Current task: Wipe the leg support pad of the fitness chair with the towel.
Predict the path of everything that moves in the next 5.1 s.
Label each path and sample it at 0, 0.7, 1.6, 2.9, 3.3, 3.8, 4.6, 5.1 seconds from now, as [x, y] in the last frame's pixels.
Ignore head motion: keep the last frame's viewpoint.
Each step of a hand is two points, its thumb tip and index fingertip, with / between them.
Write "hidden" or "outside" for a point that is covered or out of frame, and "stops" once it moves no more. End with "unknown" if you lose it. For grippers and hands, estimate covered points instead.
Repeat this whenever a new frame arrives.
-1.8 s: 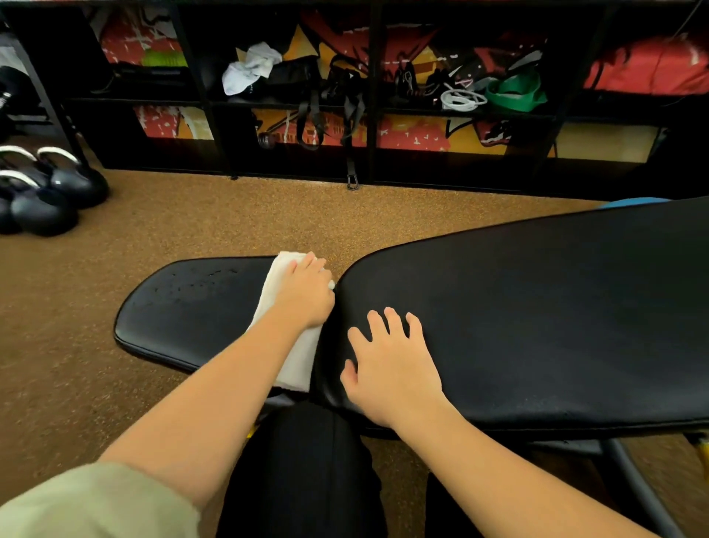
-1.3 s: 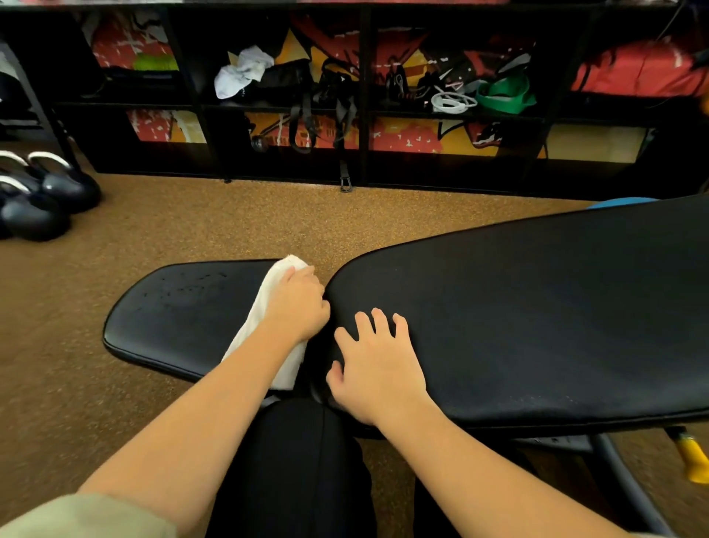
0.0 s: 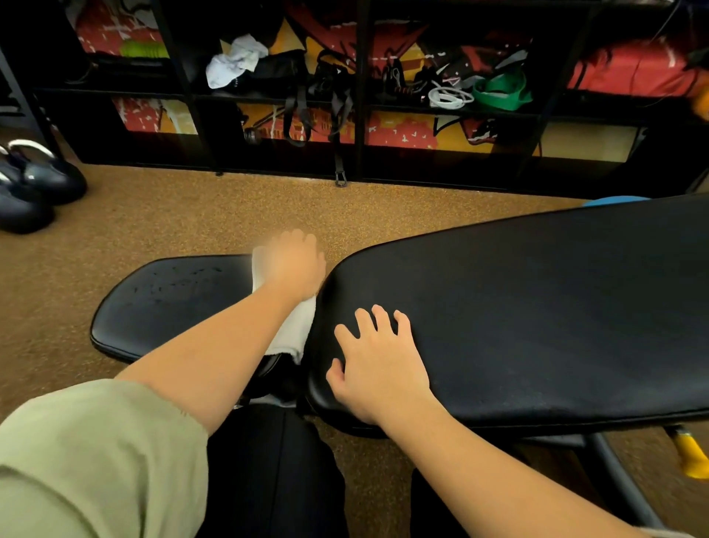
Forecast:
white towel: [284, 305] [271, 331] [183, 359] [147, 327] [162, 300] [178, 345] [189, 317] [155, 307]
left hand: [316, 260]/[305, 261] [300, 342]/[305, 319] [201, 375]/[192, 336] [168, 307]/[149, 316] [175, 253]/[179, 257] [204, 352]/[198, 335] [200, 295]/[194, 288] [178, 272]/[162, 271]

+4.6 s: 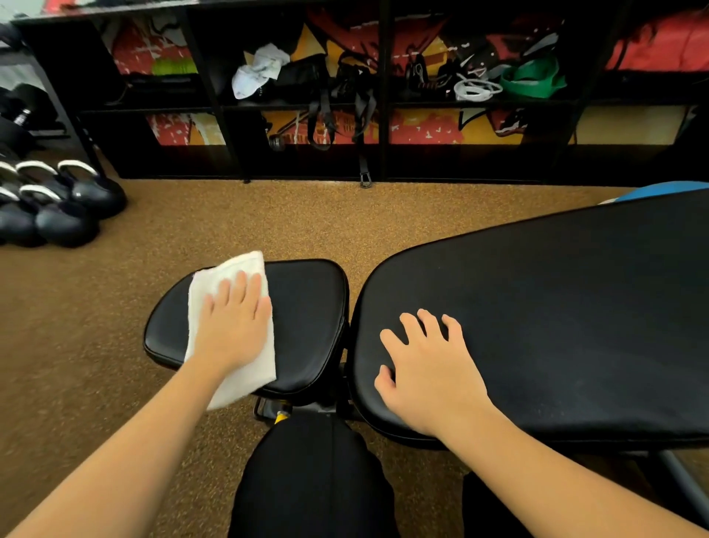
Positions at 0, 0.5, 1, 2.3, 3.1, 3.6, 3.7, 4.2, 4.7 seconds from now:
white towel: [233, 325] [200, 315] [195, 350] [306, 338] [307, 335] [233, 350] [204, 343] [274, 305] [237, 320]
left hand: [244, 303]/[236, 296] [221, 280]/[205, 280] [195, 322]/[163, 324] [346, 356]/[344, 318] [344, 358]/[343, 310] [258, 353]/[245, 328] [232, 335]/[208, 310] [298, 272]/[296, 271] [256, 290]/[249, 271]

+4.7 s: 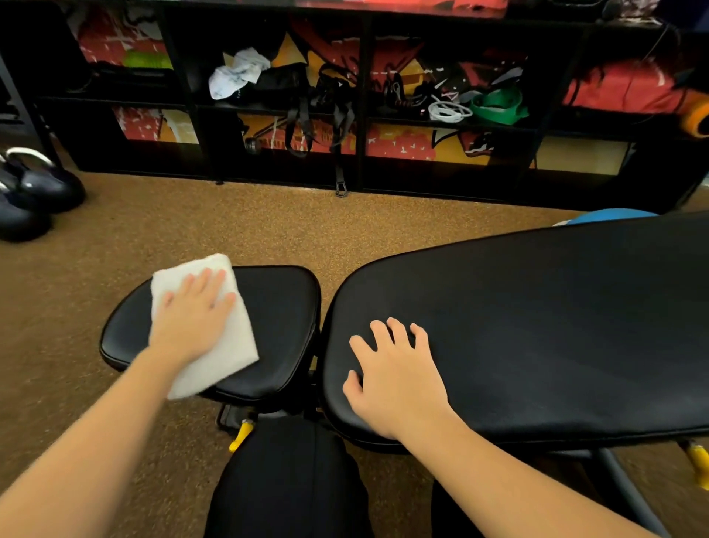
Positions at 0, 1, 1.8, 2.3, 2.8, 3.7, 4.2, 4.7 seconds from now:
white towel: [204, 325] [303, 321] [302, 316] [221, 298] [223, 345] [277, 340] [291, 331] [280, 342]
left hand: [225, 294]/[219, 275] [327, 287]/[329, 277] [333, 289]/[341, 266] [232, 261]/[224, 276] [231, 342]/[240, 310] [309, 375]/[305, 305] [314, 355]/[321, 294] [306, 383]/[313, 329]

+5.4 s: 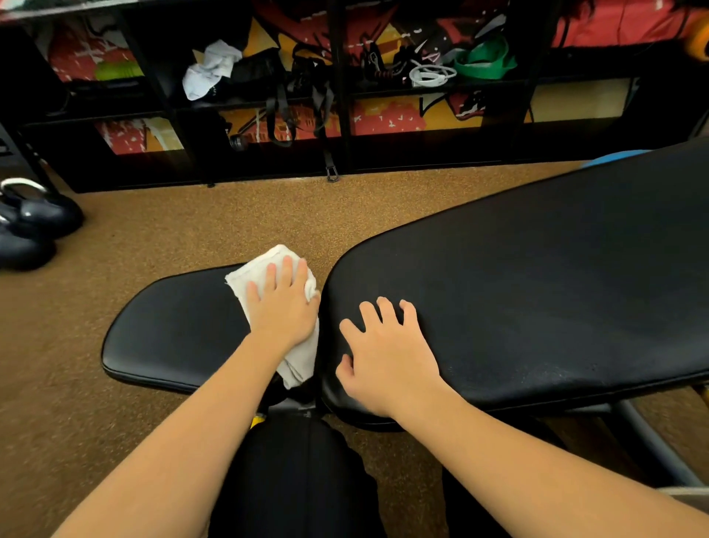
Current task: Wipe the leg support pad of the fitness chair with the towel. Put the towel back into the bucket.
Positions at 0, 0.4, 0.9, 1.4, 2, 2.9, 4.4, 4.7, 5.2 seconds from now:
white towel: [278, 313] [289, 284] [197, 293] [199, 358] [175, 312] [274, 350] [518, 330] [512, 332] [361, 365]
left hand: [314, 290]/[300, 259] [310, 250]/[292, 263] [206, 260]/[180, 276] [237, 333]/[195, 321] [193, 272]/[159, 280] [299, 353]/[310, 315] [350, 285]/[356, 287] [321, 289]/[335, 296] [305, 289]/[312, 305]
right hand: [348, 357]/[357, 332] [348, 354]/[356, 326] [349, 356]/[356, 326] [347, 356]/[354, 326] [348, 357]/[354, 325] [346, 355]/[354, 328] [426, 330]/[446, 288] [467, 323]/[494, 287] [317, 402]/[329, 336]

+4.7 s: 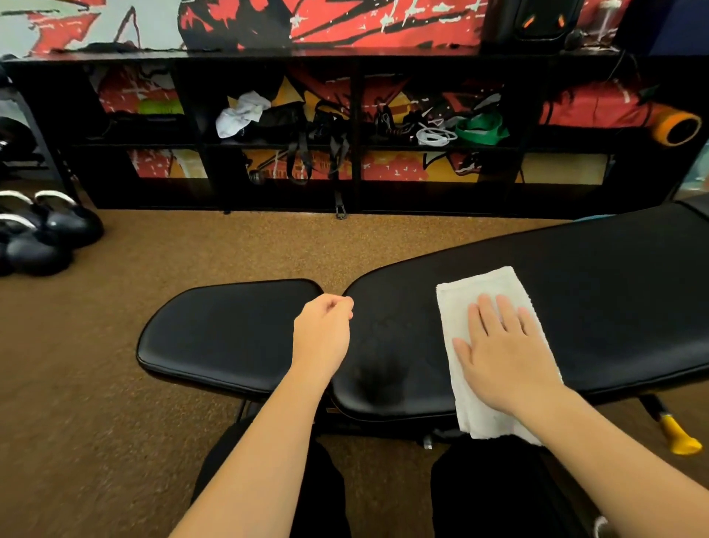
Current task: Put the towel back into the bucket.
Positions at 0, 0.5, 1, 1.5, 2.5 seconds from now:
white towel: [496, 349] [369, 372] [441, 438] [582, 507] outside
left hand: [342, 301]/[353, 309] [328, 302]/[332, 316] [428, 381]/[408, 397] [558, 409]/[558, 425] [641, 472]/[631, 480]
right hand: [460, 338]/[483, 314] [330, 399]/[343, 345] [455, 446]/[435, 445] [603, 439]/[581, 419] outside

